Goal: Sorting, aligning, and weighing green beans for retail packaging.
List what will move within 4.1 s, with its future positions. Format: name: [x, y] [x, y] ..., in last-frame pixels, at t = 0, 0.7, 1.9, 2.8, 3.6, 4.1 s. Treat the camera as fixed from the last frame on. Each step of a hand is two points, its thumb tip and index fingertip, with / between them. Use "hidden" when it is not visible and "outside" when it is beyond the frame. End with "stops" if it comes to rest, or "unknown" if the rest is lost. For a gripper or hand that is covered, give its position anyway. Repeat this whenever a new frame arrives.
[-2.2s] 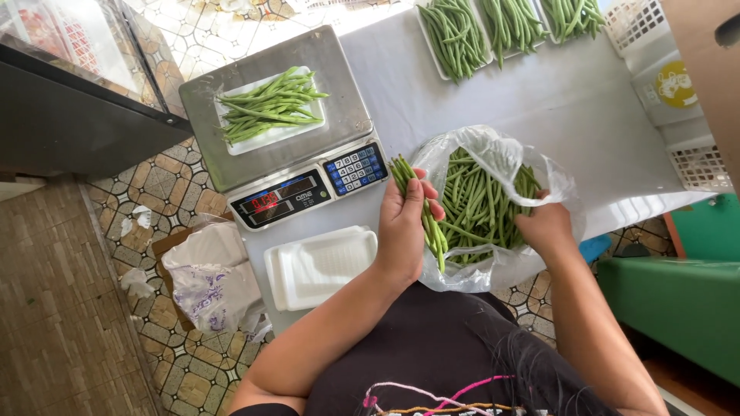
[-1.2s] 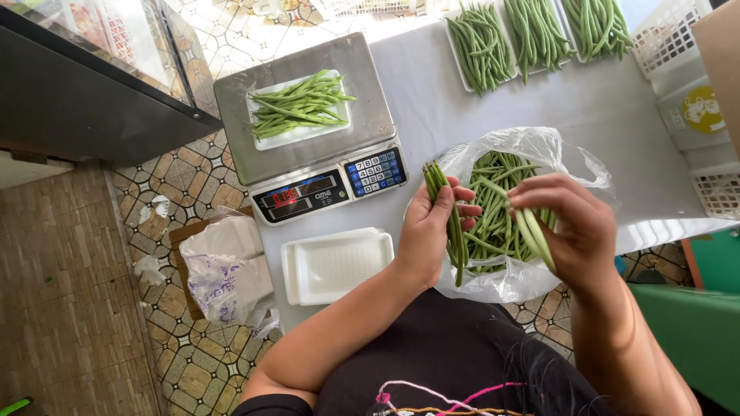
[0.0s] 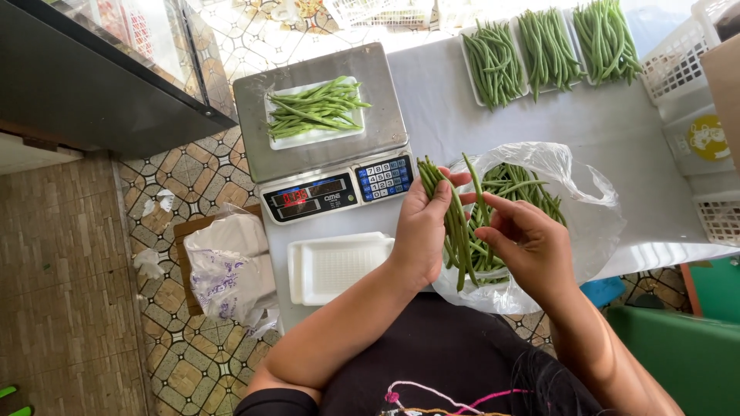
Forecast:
bunch of green beans: [451, 220] [444, 213] [290, 100] [300, 87] hidden hidden
left hand: [445, 180]/[449, 174] [433, 183]/[438, 172] [262, 105]/[252, 93] [265, 107]/[268, 105] [299, 101]/[296, 96] [284, 105]/[287, 99]
right hand: [479, 229]/[485, 199] [454, 222]/[458, 205] [321, 114]/[329, 103] [321, 89]/[332, 85] [316, 101]/[316, 86] [313, 96]/[312, 86]

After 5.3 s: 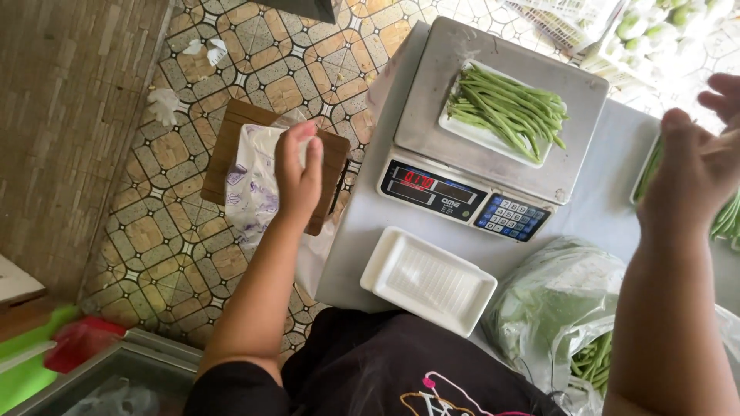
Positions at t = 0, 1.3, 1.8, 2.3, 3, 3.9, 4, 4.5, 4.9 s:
clear plastic bag of green beans: [567, 324] [567, 324] [596, 329] [575, 324] [620, 353] [711, 415] stops
bunch of green beans: hidden hidden hidden hidden [653, 384] outside outside outside outside
left hand: [318, 137]/[318, 121] [376, 233]/[378, 220] outside outside outside/[724, 362] [707, 413]/[708, 376] [707, 407]/[712, 390] outside [736, 396]/outside
right hand: [676, 121]/[715, 87] [704, 363]/[697, 330] [644, 411]/[622, 397] [616, 361]/[640, 348] [635, 401]/[668, 388] outside outside outside outside/[701, 393]

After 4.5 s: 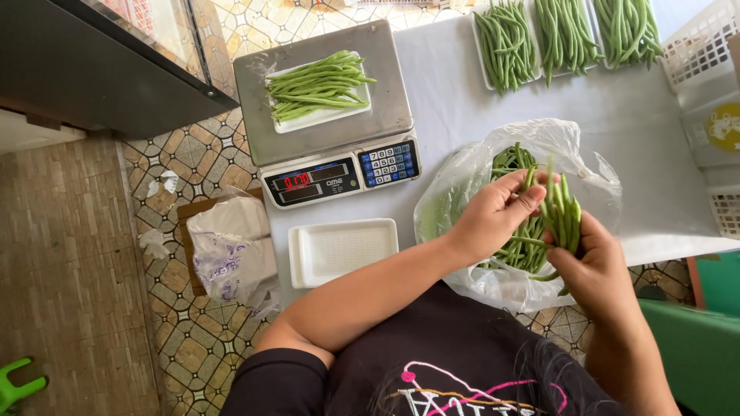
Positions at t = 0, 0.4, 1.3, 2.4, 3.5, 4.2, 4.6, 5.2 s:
bunch of green beans: [560, 222] [544, 219] [499, 204] [463, 198] [444, 184] [459, 186] [451, 199] [443, 191]
left hand: [543, 193]/[558, 183] [533, 190]/[547, 188] [486, 165]/[502, 172] [453, 151]/[470, 160] [431, 140]/[448, 138] [453, 155]/[467, 153] [434, 158]/[450, 142] [429, 155]/[433, 144]
right hand: [551, 251]/[547, 238] [530, 235]/[533, 206] [556, 214]/[542, 209] [642, 174]/[636, 176] [503, 208]/[494, 185] [483, 200]/[476, 178] [578, 198]/[576, 196] [473, 233]/[471, 225]

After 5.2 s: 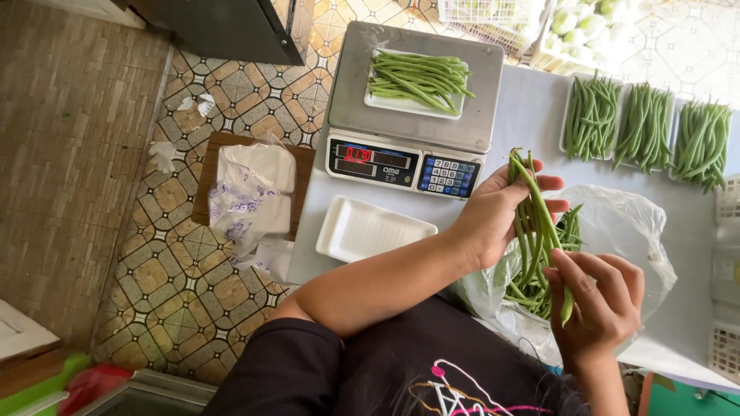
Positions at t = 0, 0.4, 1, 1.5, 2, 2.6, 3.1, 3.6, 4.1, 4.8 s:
bunch of green beans: [535, 216] [526, 209] [440, 159] [411, 70] [411, 74] hidden hidden hidden hidden hidden
left hand: [530, 179]/[541, 171] [514, 168]/[529, 156] [431, 131]/[440, 123] [387, 71]/[375, 54] [389, 66]/[397, 58] [396, 53]/[397, 47] [423, 76]/[420, 49] [424, 83]/[419, 54] [418, 57]/[408, 19] [267, 120]/[260, 108]
right hand: [554, 264]/[555, 256] [539, 251]/[545, 244] [438, 185]/[444, 153] [427, 107]/[438, 102] [423, 85]/[435, 79] [443, 71]/[445, 44] [440, 117]/[449, 113] [444, 102]/[450, 97] [498, 89]/[498, 80] [691, 262]/[664, 259]

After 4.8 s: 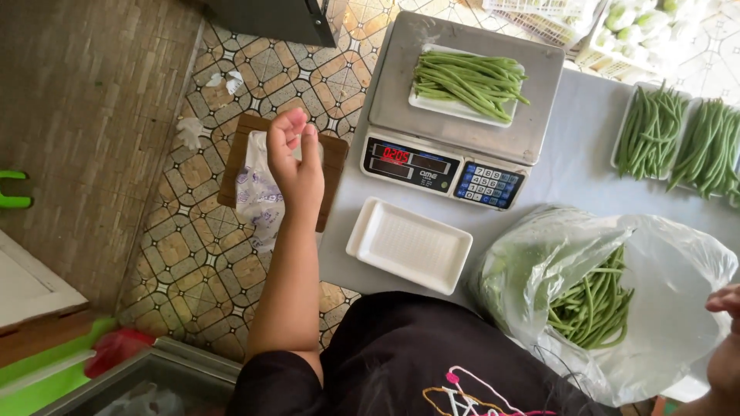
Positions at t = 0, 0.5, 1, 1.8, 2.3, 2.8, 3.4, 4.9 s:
white foam tray of green beans: [467, 86] [467, 86] [467, 86] [467, 86] [467, 86] [467, 86] [467, 86] [626, 61]
left hand: [308, 131]/[302, 118] [289, 151]/[285, 138] [176, 204]/[166, 196] [180, 182]/[181, 174] [198, 161]/[200, 155] [255, 129]/[260, 124] [256, 145]/[261, 141] unknown
right hand: outside/[718, 306] [636, 188]/[637, 185] [476, 109]/[478, 101] [503, 87]/[499, 98] unknown

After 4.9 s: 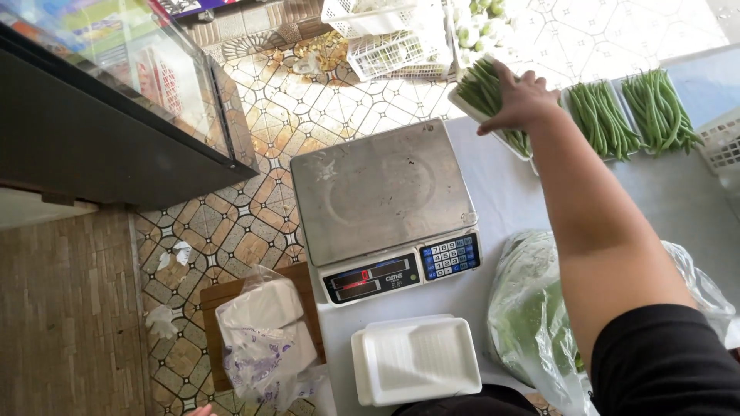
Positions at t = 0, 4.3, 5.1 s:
white foam tray of green beans: [497, 106] [527, 153] [527, 153]
empty white foam tray: [421, 359] [407, 184] [453, 204]
clear plastic bag of green beans: [567, 318] [567, 318] [597, 308]

